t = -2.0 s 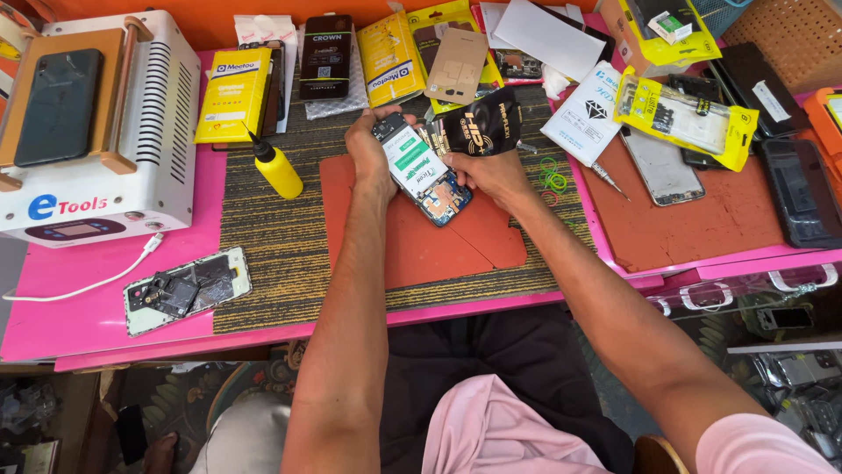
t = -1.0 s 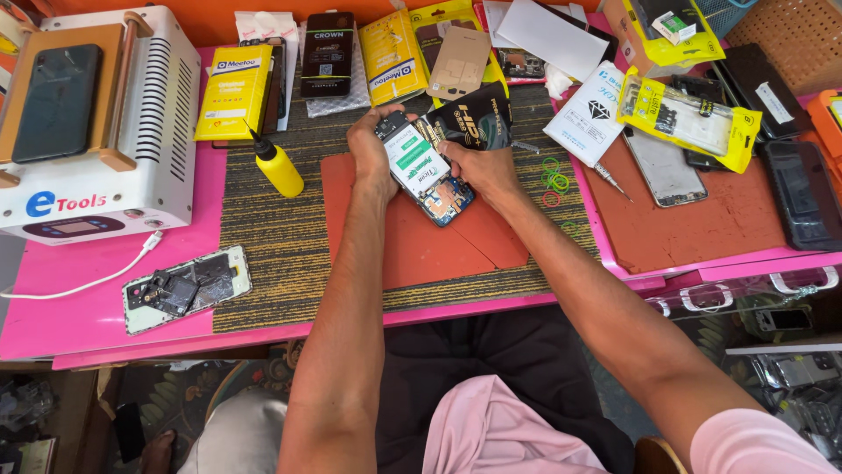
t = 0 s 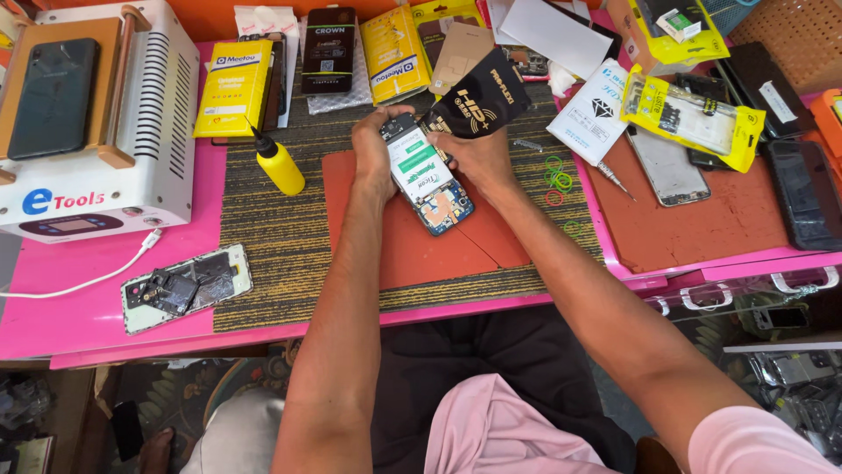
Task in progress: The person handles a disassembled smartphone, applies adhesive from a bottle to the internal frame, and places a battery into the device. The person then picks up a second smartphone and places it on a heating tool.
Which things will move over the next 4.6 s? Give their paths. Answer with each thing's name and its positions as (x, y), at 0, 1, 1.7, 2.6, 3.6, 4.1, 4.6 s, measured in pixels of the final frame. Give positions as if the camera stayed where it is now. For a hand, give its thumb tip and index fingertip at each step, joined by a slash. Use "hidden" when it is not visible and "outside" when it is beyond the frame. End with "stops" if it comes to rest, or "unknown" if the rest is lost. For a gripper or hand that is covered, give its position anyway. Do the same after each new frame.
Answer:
disassembled smartphone: (425, 174) (425, 180) (419, 185) stops
black HD+ screen protector card: (480, 99) (472, 96) (451, 83) (475, 112) (441, 103) (440, 92) (442, 102)
left hand: (380, 107)/(411, 109) (391, 109)/(420, 119) (396, 112)/(418, 123) (390, 113)/(425, 125) (400, 112)/(416, 119) stops
right hand: (434, 135)/(444, 123) (437, 136)/(445, 111) (427, 139)/(427, 112) (437, 159)/(444, 146) (430, 143)/(433, 114) (432, 144)/(434, 134) (435, 156)/(433, 144)

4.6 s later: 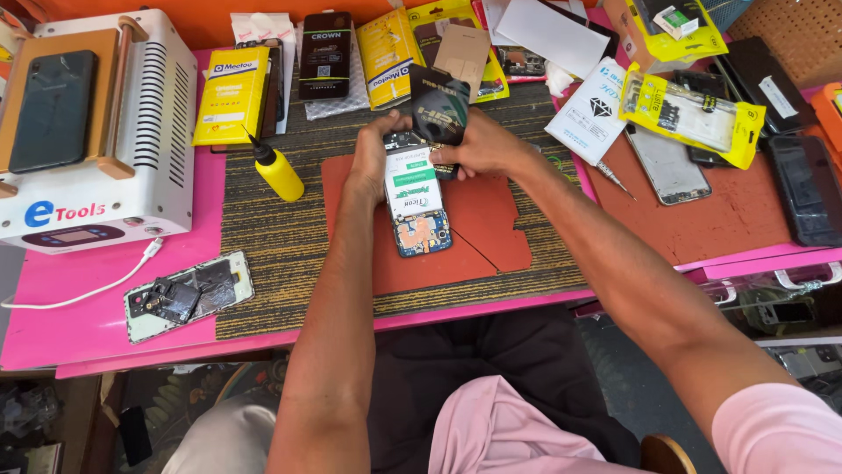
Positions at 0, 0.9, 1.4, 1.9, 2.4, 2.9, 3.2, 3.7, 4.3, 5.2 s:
disassembled smartphone: (416, 192) (409, 191) (415, 178) (448, 171) (414, 167) (409, 160) (435, 152) (434, 153) (439, 119) (411, 126)
black HD+ screen protector card: (438, 105) (415, 90) (391, 74) (343, 125) (460, 89) (507, 107) stops
white and green phone battery: (412, 182) (402, 177) (414, 166) (241, 206) stops
left hand: (393, 111)/(411, 124) (357, 102)/(399, 109) (336, 112)/(378, 112) (348, 118)/(384, 107) (339, 112)/(381, 110) (346, 116)/(384, 103) (413, 154)/(410, 135) (424, 161)/(407, 128) (415, 156)/(401, 127) (422, 164)/(408, 131)
right hand: (433, 159)/(431, 147) (419, 139)/(422, 135) (412, 123)/(423, 117) (350, 151)/(363, 146) (474, 94)/(490, 80) (432, 211)/(448, 133) (469, 191)/(468, 113) (468, 188)/(456, 111) (464, 135)/(494, 85) (443, 162)/(440, 132)

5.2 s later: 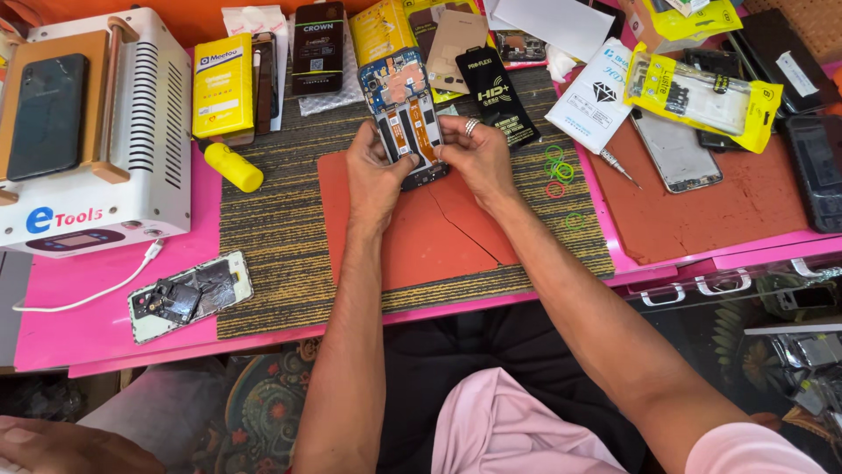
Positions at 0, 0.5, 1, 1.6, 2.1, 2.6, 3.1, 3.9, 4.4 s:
left hand: (416, 156)/(401, 122) (420, 157)/(405, 126) (420, 158)/(405, 127) (420, 159)/(404, 127) (422, 158)/(404, 130) (405, 145)/(409, 120) (393, 144)/(397, 121) (398, 132)/(391, 106) (400, 118)/(354, 84)
right hand: (439, 153)/(435, 122) (434, 147)/(432, 130) (437, 148)/(434, 128) (435, 149)/(433, 132) (435, 148)/(433, 130) (445, 124)/(457, 85) (421, 136)/(423, 131) (407, 171)/(412, 138) (473, 138)/(432, 125)

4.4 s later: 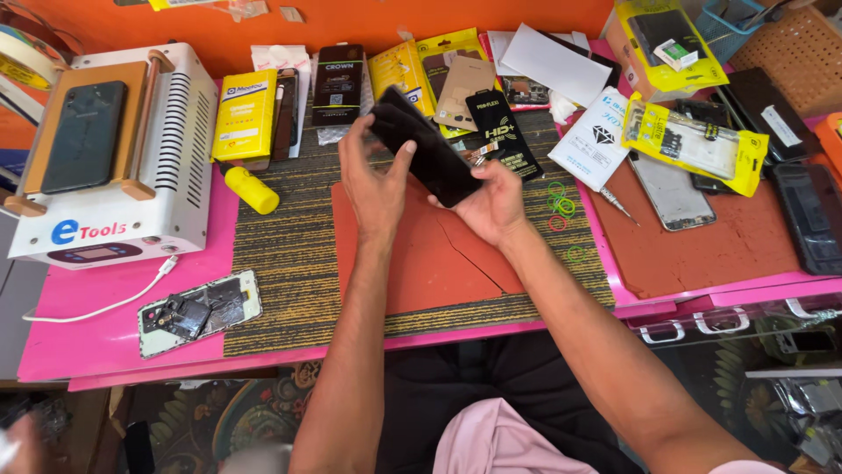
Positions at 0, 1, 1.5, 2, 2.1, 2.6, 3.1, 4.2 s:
disassembled smartphone: (425, 146) (456, 146) (452, 145) (450, 150) (447, 151) (436, 158) (431, 160) (430, 161)
left hand: (412, 147)/(370, 115) (447, 113)/(418, 90) (430, 112)/(422, 87) (427, 112)/(415, 90) (438, 116)/(412, 96) (433, 129)/(400, 113) (417, 132)/(391, 117) (421, 138)/(401, 93)
right hand: (480, 167)/(441, 154) (482, 139)/(449, 138) (484, 144)/(459, 138) (479, 150)/(464, 147) (477, 152)/(467, 159) (473, 155)/(467, 163) (466, 158)/(457, 164) (438, 198)/(452, 137)

